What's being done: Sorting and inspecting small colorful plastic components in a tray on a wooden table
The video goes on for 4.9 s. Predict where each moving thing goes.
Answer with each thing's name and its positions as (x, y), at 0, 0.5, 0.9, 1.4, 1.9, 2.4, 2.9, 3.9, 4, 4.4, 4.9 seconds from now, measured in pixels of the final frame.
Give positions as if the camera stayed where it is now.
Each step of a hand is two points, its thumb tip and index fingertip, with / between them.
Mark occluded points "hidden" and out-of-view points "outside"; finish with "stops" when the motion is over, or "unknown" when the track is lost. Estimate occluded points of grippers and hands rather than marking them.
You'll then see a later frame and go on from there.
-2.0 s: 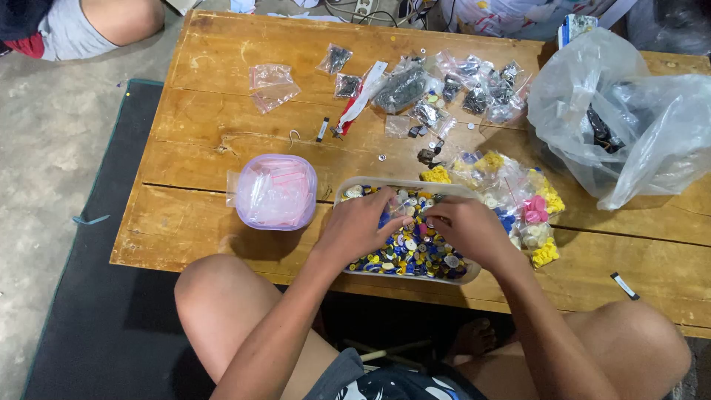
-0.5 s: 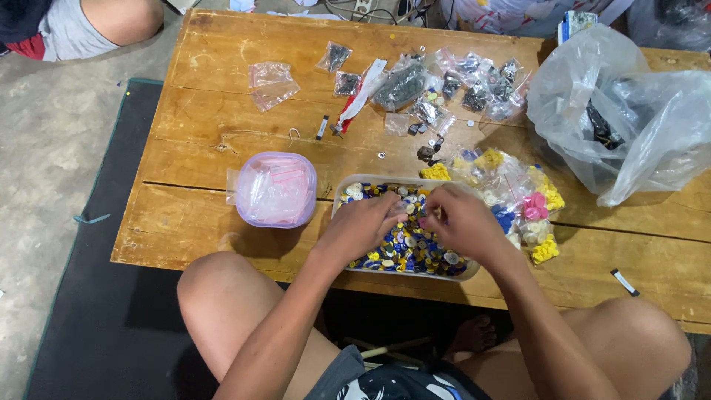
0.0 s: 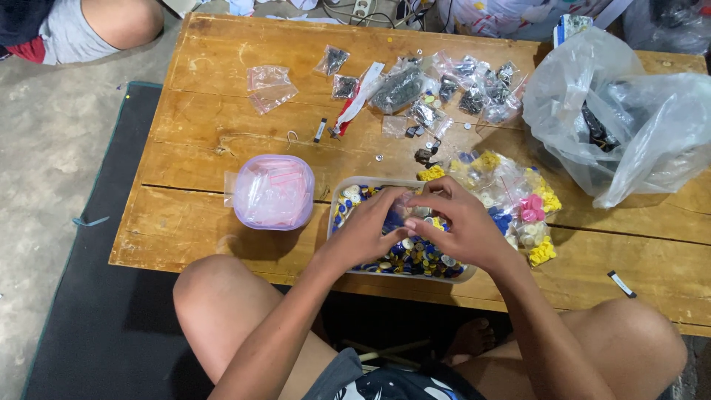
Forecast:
small clear zip bag of blue buttons: (398, 213) (408, 215) (411, 213) (411, 205) (417, 209) (386, 191) (388, 204) (394, 206) (395, 207) (399, 206) (393, 206)
left hand: (412, 231)/(412, 192) (419, 234)/(411, 221) (418, 223)/(426, 203) (427, 235)/(415, 186) (428, 225)/(419, 183) (398, 196)/(384, 169) (403, 204)/(401, 200) (409, 213)/(398, 191) stops
right hand: (411, 216)/(404, 201) (432, 210)/(418, 202) (439, 202)/(428, 196) (425, 211)/(414, 199) (434, 206)/(425, 201) (417, 247)/(415, 239) (426, 246)/(424, 244) (408, 238)/(404, 231) (406, 243)/(406, 235) (422, 225)/(421, 216) (450, 180)/(441, 163)

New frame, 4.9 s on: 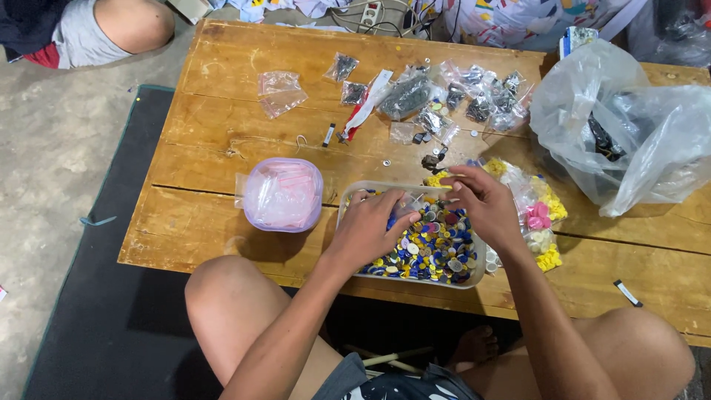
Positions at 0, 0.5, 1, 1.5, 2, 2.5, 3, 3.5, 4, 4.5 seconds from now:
small clear zip bag of blue buttons: (401, 209) (400, 205) (399, 207) (401, 205) (400, 205) (400, 205) (407, 212) (416, 225) (399, 213) (394, 205)
left hand: (415, 218)/(405, 197) (412, 212)/(400, 190) (412, 216)/(400, 194) (414, 214)/(401, 194) (411, 213)/(398, 192) (413, 213)/(401, 192) (418, 224)/(406, 200) (428, 239)/(421, 214) (415, 215)/(404, 204) (413, 206)/(396, 196)
right hand: (457, 184)/(449, 168) (430, 222)/(424, 199) (431, 236)/(421, 225) (431, 229)/(426, 220) (423, 221)/(420, 209) (427, 215)/(419, 208) (439, 208)/(432, 196) (433, 216)/(422, 208) (415, 240)/(407, 220) (433, 222)/(423, 208)

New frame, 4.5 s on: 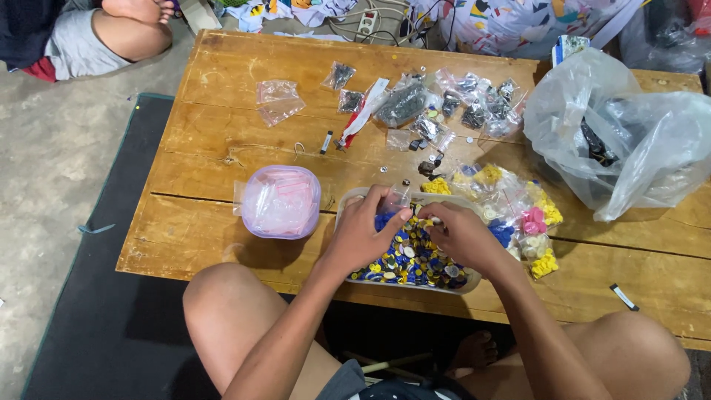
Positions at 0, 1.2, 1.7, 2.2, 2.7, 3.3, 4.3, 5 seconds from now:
small clear zip bag of blue buttons: (390, 211) (391, 212) (402, 218) (392, 214) (401, 217) (408, 222) (413, 232) (418, 236)
left hand: (409, 213)/(392, 202) (409, 215)/(392, 201) (408, 229)/(401, 210) (406, 216)/(394, 199) (409, 224)/(401, 206) (416, 235)/(406, 212) (424, 251)/(425, 233) (419, 258)/(426, 235)
right hand: (430, 227)/(419, 214) (421, 223)/(414, 218) (426, 206)/(419, 199) (410, 238)/(408, 231) (423, 220)/(419, 213) (422, 213)/(418, 213) (433, 226)/(423, 225) (434, 224)/(424, 222)

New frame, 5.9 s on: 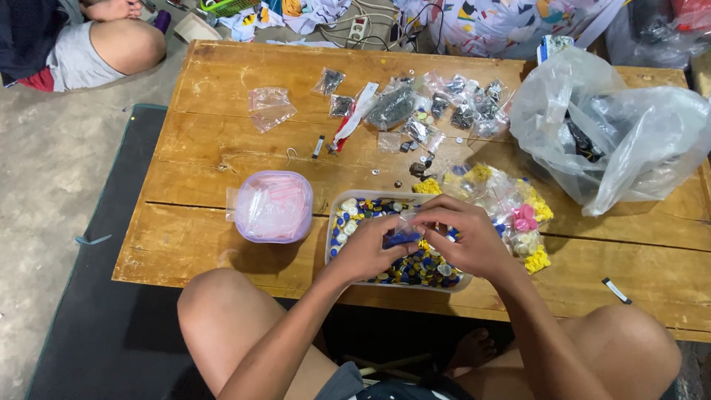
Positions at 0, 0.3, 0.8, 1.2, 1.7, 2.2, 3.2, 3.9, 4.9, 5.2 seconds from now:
small clear zip bag of blue buttons: (404, 232) (403, 231) (409, 232) (413, 234) (409, 234) (401, 230) (384, 218) stops
left hand: (418, 246)/(422, 228) (413, 236)/(422, 234) (417, 249)/(418, 240) (414, 251)/(409, 257) (419, 256)/(421, 237) (413, 251)/(411, 207) (410, 224)/(396, 198) (410, 227)/(398, 200) stops
right hand: (421, 225)/(408, 221) (422, 226)/(409, 223) (428, 225)/(420, 222) (421, 229)/(418, 228) (426, 226)/(414, 222) (411, 240)/(402, 222) (410, 275)/(404, 236) (426, 225)/(410, 210) (406, 232)/(404, 215) (416, 223)/(406, 211)

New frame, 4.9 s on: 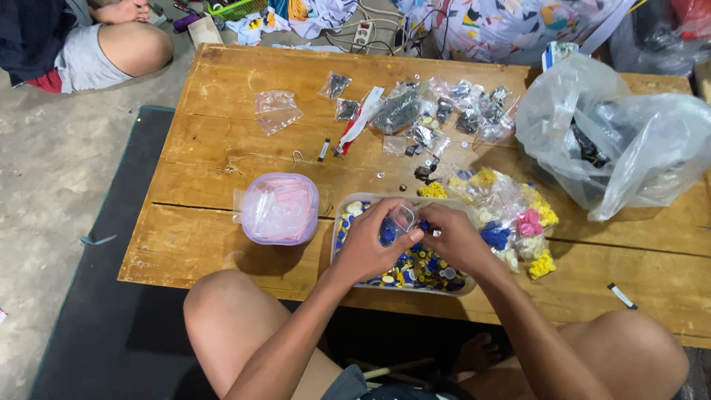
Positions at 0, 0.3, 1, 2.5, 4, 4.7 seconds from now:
left hand: (421, 234)/(408, 206) (418, 232)/(406, 204) (417, 230)/(405, 204) (409, 237)/(400, 211) (410, 241)/(403, 221) (408, 235)/(401, 223)
right hand: (411, 234)/(409, 217) (422, 225)/(412, 213) (423, 225)/(413, 211) (429, 229)/(420, 223) (426, 223)/(418, 217) (404, 246)/(405, 219)

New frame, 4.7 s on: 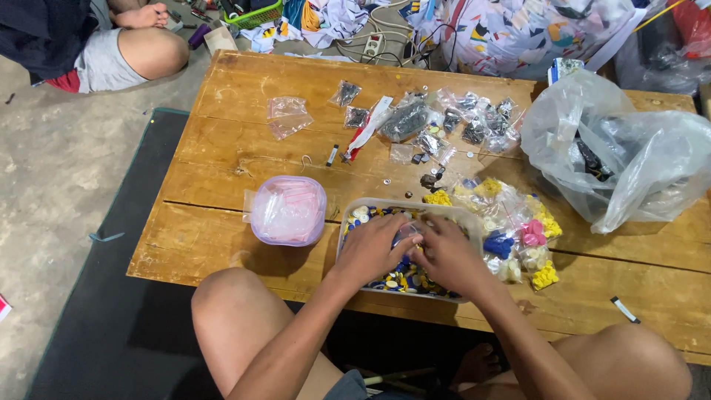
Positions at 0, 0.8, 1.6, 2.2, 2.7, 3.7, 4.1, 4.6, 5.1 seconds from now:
small clear zip bag of blue buttons: (405, 234) (405, 229) (406, 230) (402, 253) (412, 275) (413, 266) (412, 264) (405, 260) (402, 259)
left hand: (414, 239)/(407, 227) (414, 240)/(407, 225) (424, 228)/(422, 219) (424, 258)/(420, 237) (437, 286)/(431, 258) (435, 278)/(430, 250) (433, 277)/(428, 246) (427, 273)/(419, 244) (422, 271)/(418, 241)
right hand: (409, 250)/(411, 224) (421, 233)/(417, 221) (431, 258)/(429, 247) (434, 252)/(432, 244) (449, 272)/(442, 278) (452, 257)/(438, 259) (439, 287)/(436, 288) (461, 251)/(440, 245) (433, 263)/(428, 258)

